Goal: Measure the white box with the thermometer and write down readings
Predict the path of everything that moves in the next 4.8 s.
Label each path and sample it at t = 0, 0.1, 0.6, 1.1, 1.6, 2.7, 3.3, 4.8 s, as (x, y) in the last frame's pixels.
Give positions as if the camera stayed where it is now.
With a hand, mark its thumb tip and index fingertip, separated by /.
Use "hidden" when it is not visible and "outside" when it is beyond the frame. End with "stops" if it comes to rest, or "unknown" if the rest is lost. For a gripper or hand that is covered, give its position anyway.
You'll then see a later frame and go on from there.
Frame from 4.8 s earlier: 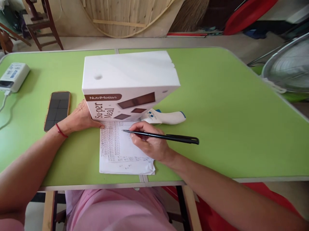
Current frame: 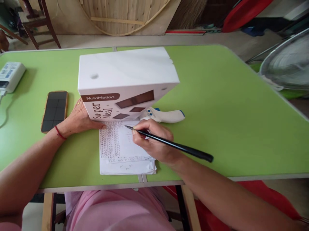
white NutriMotion box: (125, 88) (125, 88) (117, 85) (125, 100) (125, 102) stops
white and blue infrared thermometer: (162, 116) (162, 116) (162, 116) (153, 120) (211, 98) (162, 117) (166, 116) (177, 106)
black pen: (167, 142) (169, 150) (121, 143) stops
right hand: (134, 130)/(135, 134) (136, 131)/(135, 134) (135, 134)/(131, 138) (155, 121)/(146, 111) (173, 111)/(172, 101) (135, 126)/(132, 127) (136, 125)/(130, 126) (165, 114)/(163, 101)

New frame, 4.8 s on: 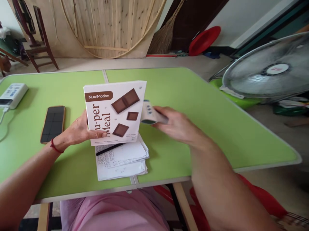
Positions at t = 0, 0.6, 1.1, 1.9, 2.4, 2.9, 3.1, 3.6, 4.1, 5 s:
white NutriMotion box: (114, 114) (105, 95) (109, 101) (107, 96) stops
white and blue infrared thermometer: (154, 115) (144, 120) stops
black pen: (113, 148) (113, 148) (114, 148) (120, 145) (173, 146) (151, 134) (145, 128) (139, 129) stops
left hand: (108, 136)/(107, 120) (102, 125)/(97, 110) (101, 130)/(84, 94) (136, 200)/(141, 179) (129, 191)/(139, 156) (126, 173)/(134, 149) (126, 172)/(134, 149) (126, 167)/(133, 155) stops
right hand: (150, 122)/(147, 112) (142, 130)/(134, 131) (128, 140)/(128, 144) (139, 134)/(134, 140) (146, 131)/(145, 135) (126, 135)/(124, 135) (122, 129)/(121, 128) (120, 131)/(121, 133) stops

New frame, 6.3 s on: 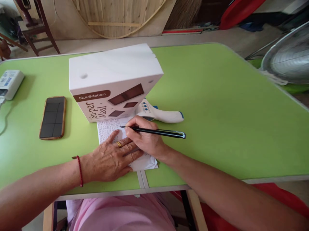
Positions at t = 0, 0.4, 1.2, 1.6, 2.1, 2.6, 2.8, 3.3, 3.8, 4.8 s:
white NutriMotion box: (113, 83) (113, 83) (113, 83) (113, 83) (113, 83) (113, 83) (113, 83) (110, 90) (117, 94) (118, 102)
white and blue infrared thermometer: (160, 114) (160, 114) (160, 114) (160, 114) (160, 114) (160, 114) (160, 114) (160, 114) (160, 114) (197, 104)
black pen: (154, 132) (155, 131) (159, 131) (155, 132) (155, 131) (158, 145) (148, 146) (139, 148) stops
right hand: (127, 127)/(129, 131) (127, 127)/(130, 131) (130, 126)/(132, 131) (128, 127)/(130, 131) (128, 127)/(130, 131) (136, 130)/(130, 133) (145, 126)/(134, 128) (139, 129)/(130, 130) (141, 128)/(130, 129) (174, 120)/(164, 111)

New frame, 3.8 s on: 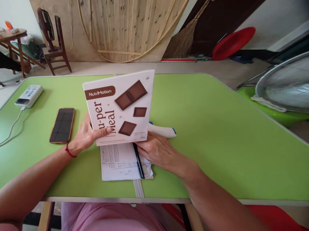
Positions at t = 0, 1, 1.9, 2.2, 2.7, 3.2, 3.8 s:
white NutriMotion box: (120, 109) (120, 115) (120, 114) stops
white and blue infrared thermometer: (158, 130) (184, 123) (137, 154) (137, 154) (138, 153) (138, 154) (137, 152)
left hand: (112, 129)/(107, 117) (115, 131)/(111, 118) (116, 133)/(112, 121) (115, 133)/(110, 119) (117, 132)/(114, 120) (117, 136)/(114, 122) (117, 137)/(115, 124)
right hand: (140, 140)/(130, 141) (164, 133)/(158, 126) (126, 162)/(134, 163) (125, 163)/(134, 165) (127, 160)/(132, 163) (127, 161)/(136, 163) (128, 160)/(134, 160)

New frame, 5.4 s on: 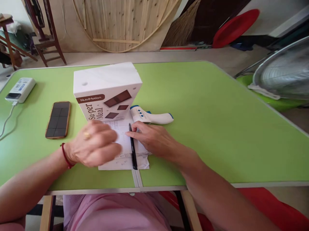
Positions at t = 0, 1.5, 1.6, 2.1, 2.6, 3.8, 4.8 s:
black pen: (133, 147) (149, 135) (149, 135) (148, 135) (149, 135) (150, 135) (154, 134)
right hand: (139, 131)/(128, 135) (124, 131)/(126, 135) (124, 131)/(126, 135) (124, 131)/(126, 135) (125, 131)/(127, 135) (126, 131)/(129, 135) (129, 130)/(131, 134)

